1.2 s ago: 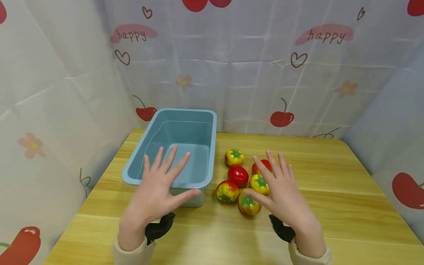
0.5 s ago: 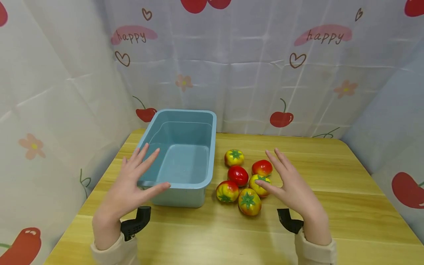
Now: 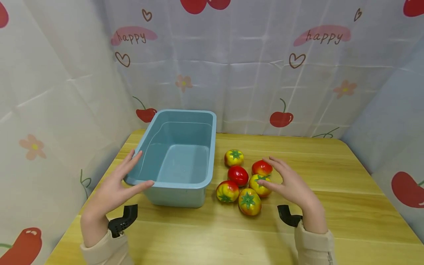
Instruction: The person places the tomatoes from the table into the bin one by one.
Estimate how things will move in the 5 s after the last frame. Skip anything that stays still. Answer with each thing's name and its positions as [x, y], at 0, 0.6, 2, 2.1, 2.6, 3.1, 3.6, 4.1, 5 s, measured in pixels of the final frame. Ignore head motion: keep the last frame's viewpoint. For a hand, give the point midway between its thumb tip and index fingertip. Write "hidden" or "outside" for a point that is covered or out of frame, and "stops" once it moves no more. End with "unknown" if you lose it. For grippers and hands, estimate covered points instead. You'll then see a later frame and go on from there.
red and yellow tomato: [260, 185] [260, 185] [259, 171] [258, 170] [243, 164] [225, 160] [213, 159] [200, 162] [170, 180]
left hand: [149, 168] [139, 168] stops
right hand: [263, 171] [264, 179] [264, 173] [263, 171] [249, 166] [233, 161] [222, 160] [214, 165] [249, 152]

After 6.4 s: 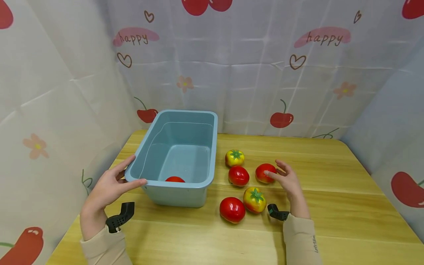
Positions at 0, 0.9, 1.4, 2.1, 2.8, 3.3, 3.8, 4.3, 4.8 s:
red and yellow tomato: [266, 173] [266, 171] [268, 162] [268, 155] [263, 153] [251, 152] [234, 153] [216, 157] [201, 163]
right hand: [273, 165] [270, 167] [273, 159] [273, 152] [269, 150] [257, 150] [239, 152] [222, 155] [209, 163]

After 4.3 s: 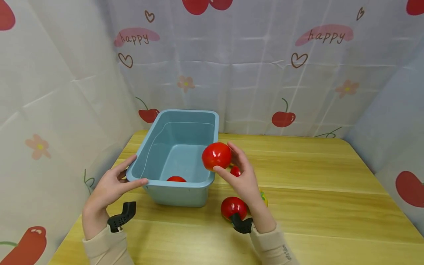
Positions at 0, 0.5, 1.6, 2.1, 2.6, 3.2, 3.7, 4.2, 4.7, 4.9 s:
red and yellow tomato: [217, 156] [202, 162] [196, 176] stops
red and yellow tomato: [264, 199] [264, 199] [264, 199] [264, 199] [264, 199] [264, 199] [264, 199] [253, 197] [253, 190] [253, 186]
right hand: [223, 155] [209, 162] [215, 161] [229, 156] [241, 155] [247, 169] [252, 184] [253, 194] [252, 186] [252, 182]

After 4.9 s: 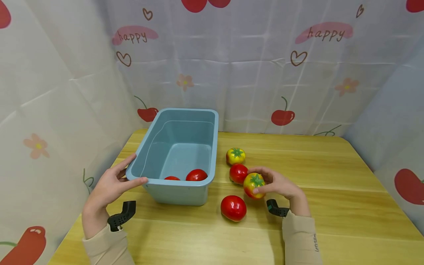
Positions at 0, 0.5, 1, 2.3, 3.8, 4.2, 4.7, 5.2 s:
red and yellow tomato: [254, 185] [253, 177] [248, 170] [220, 164] hidden hidden hidden hidden
right hand: [252, 180] [251, 172] [248, 164] [226, 154] [212, 163] [228, 155] [245, 149] [248, 152]

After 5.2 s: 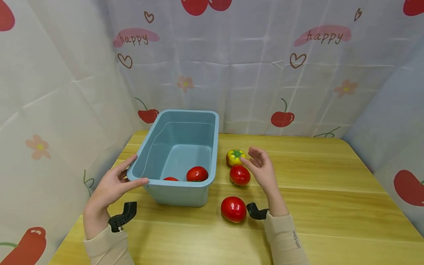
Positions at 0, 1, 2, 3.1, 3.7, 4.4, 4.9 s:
red and yellow tomato: [240, 175] [239, 174] [242, 169] [244, 159] [242, 158] [226, 159] [213, 161]
right hand: [248, 153] [243, 168] [244, 164] [247, 155] [247, 153] [232, 154] [220, 158]

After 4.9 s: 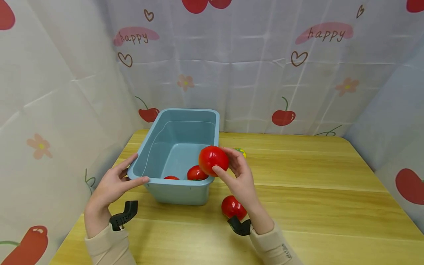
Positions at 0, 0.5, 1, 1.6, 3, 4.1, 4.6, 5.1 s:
red and yellow tomato: [213, 160] [199, 167] [174, 164] stops
red and yellow tomato: [233, 207] [233, 207] [233, 207] [233, 207] [233, 206] [235, 192] [236, 181] [232, 170]
right hand: [220, 157] [215, 160] [218, 161] [226, 162] [230, 205] [233, 192] [235, 180] [232, 168]

